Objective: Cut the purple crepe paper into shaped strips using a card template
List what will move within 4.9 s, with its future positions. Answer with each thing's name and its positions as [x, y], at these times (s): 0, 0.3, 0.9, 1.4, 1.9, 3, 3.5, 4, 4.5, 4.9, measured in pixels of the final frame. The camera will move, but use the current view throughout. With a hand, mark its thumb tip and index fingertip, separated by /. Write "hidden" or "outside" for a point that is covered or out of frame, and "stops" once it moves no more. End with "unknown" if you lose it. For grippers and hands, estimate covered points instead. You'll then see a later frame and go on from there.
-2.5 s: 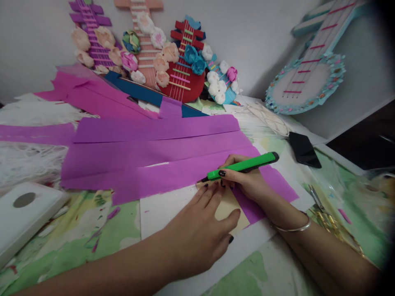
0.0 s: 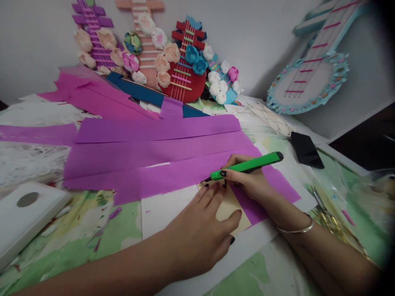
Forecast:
green utility knife: [244, 167] [246, 166] [246, 165] [249, 163] [251, 161] [251, 162] [249, 162] [249, 162] [252, 161] [252, 161]
right hand: [222, 172]/[228, 172] [223, 171]/[230, 171] [225, 169]/[232, 171] [228, 167]/[235, 169] [231, 166]/[237, 168] [231, 166]/[237, 168] [229, 166]/[234, 169] [229, 167]/[234, 169] [232, 166]/[237, 168] [232, 165]/[238, 167]

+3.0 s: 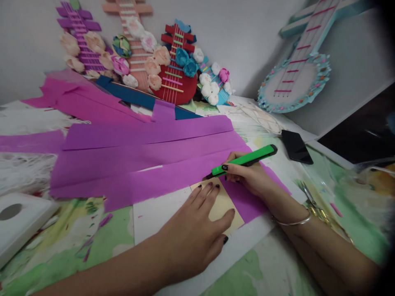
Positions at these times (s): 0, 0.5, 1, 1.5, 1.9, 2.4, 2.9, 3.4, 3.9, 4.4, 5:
green utility knife: [241, 161] [240, 162] [239, 161] [243, 160] [243, 160] [244, 159] [246, 158] [247, 158] [250, 156] stops
right hand: [223, 166]/[229, 168] [221, 166]/[226, 169] [221, 167]/[225, 169] [224, 166]/[229, 167] [224, 165]/[230, 167] [226, 164]/[233, 166] [228, 164]/[234, 166] [230, 164]/[237, 165] [232, 162]/[239, 164] [234, 160]/[242, 163] [235, 160]/[244, 163]

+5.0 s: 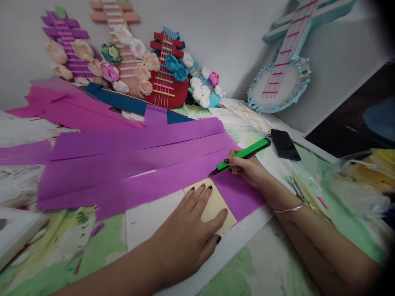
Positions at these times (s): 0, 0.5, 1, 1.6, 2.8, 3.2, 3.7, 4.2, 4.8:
green utility knife: [241, 155] [242, 155] [244, 151] [244, 152] [252, 149] [279, 140] [297, 146] [283, 146] [270, 145]
beige card template: [211, 207] [211, 207] [211, 210] [205, 226] [161, 234] stops
large purple crepe paper sheet: [148, 165] [148, 165] [148, 165] [148, 165] [168, 171] [170, 170] [166, 164] [155, 159] [155, 161]
left hand: [216, 235]/[226, 213] [217, 234]/[227, 212] [220, 242]/[226, 215] [204, 284]/[222, 247] [217, 209]/[218, 208] [216, 195]/[221, 191] [187, 165]/[193, 160] [177, 164]/[180, 162] [176, 169]/[186, 162]
right hand: [225, 161]/[234, 163] [225, 161]/[234, 163] [231, 152]/[237, 154] [230, 151]/[233, 154] [245, 142]/[243, 144] [270, 130]/[266, 136] [286, 129]/[287, 117] unknown

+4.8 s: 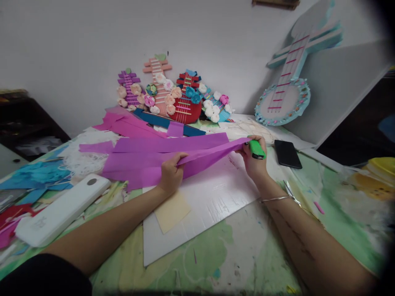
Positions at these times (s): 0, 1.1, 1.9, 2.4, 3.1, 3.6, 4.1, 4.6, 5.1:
green utility knife: [256, 149] [258, 149] [269, 145] [262, 146] [259, 149] [259, 150] [257, 148] [239, 174] [231, 186]
large purple crepe paper sheet: [171, 156] [172, 156] [173, 157] [178, 162] [178, 154] [176, 153] [177, 151] [177, 159] [178, 160]
left hand: [183, 161]/[190, 157] [194, 170]/[196, 168] [192, 176]/[196, 183] [182, 142]/[181, 136] [177, 134]/[176, 130] [200, 160]/[198, 153] [199, 159]/[198, 159] [211, 204]/[213, 208] [205, 213]/[217, 207]
right hand: [243, 144]/[251, 140] [245, 146]/[253, 143] [253, 140]/[256, 139] [248, 144]/[248, 144] [244, 149]/[247, 146] [243, 152]/[249, 144] [242, 148]/[247, 143] [227, 175]/[230, 166] [229, 197]/[221, 180]

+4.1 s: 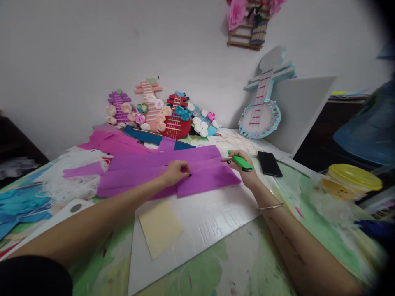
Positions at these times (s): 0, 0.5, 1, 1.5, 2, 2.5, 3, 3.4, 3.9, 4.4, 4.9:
green utility knife: [241, 162] [227, 187] [221, 199] stops
large purple crepe paper sheet: [169, 169] [168, 177] stops
left hand: [190, 174]/[189, 174] [203, 219]/[205, 223] [198, 230]/[209, 222] [200, 236]/[211, 225] [202, 238]/[206, 204] [199, 242]/[204, 205] [197, 244]/[202, 205] unknown
right hand: [228, 162]/[232, 157] [217, 188]/[219, 180] [220, 210]/[212, 194] [221, 210]/[211, 195] [221, 206]/[212, 193] [222, 207]/[214, 194] [222, 207]/[214, 194] [223, 207]/[215, 195] [224, 209]/[212, 196] stops

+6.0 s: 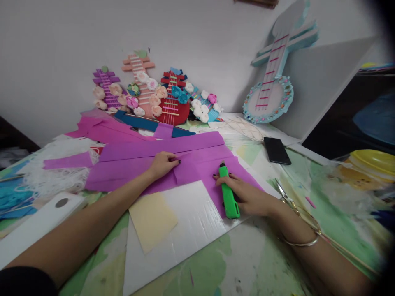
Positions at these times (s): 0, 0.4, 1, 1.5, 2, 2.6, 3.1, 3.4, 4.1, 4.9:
green utility knife: [228, 192] [238, 175] [249, 168] [243, 164] [253, 165] [234, 175] [236, 174] [234, 172] [225, 172] [232, 175]
left hand: [180, 161]/[179, 163] [182, 159]/[182, 154] [193, 179]/[200, 182] [190, 179]/[196, 184] [190, 180]/[201, 183] [183, 169]/[188, 166] [186, 171]/[190, 172] [186, 172]/[191, 174] [184, 170]/[195, 174] [184, 171]/[196, 175]
right hand: [231, 202]/[216, 189] [243, 186]/[228, 162] [243, 164]/[245, 155] [243, 169]/[240, 160] [255, 154]/[248, 171] [240, 183]/[237, 178] [246, 179]/[237, 172] [244, 174]/[234, 168] [243, 172]/[227, 166] [250, 176]/[234, 170]

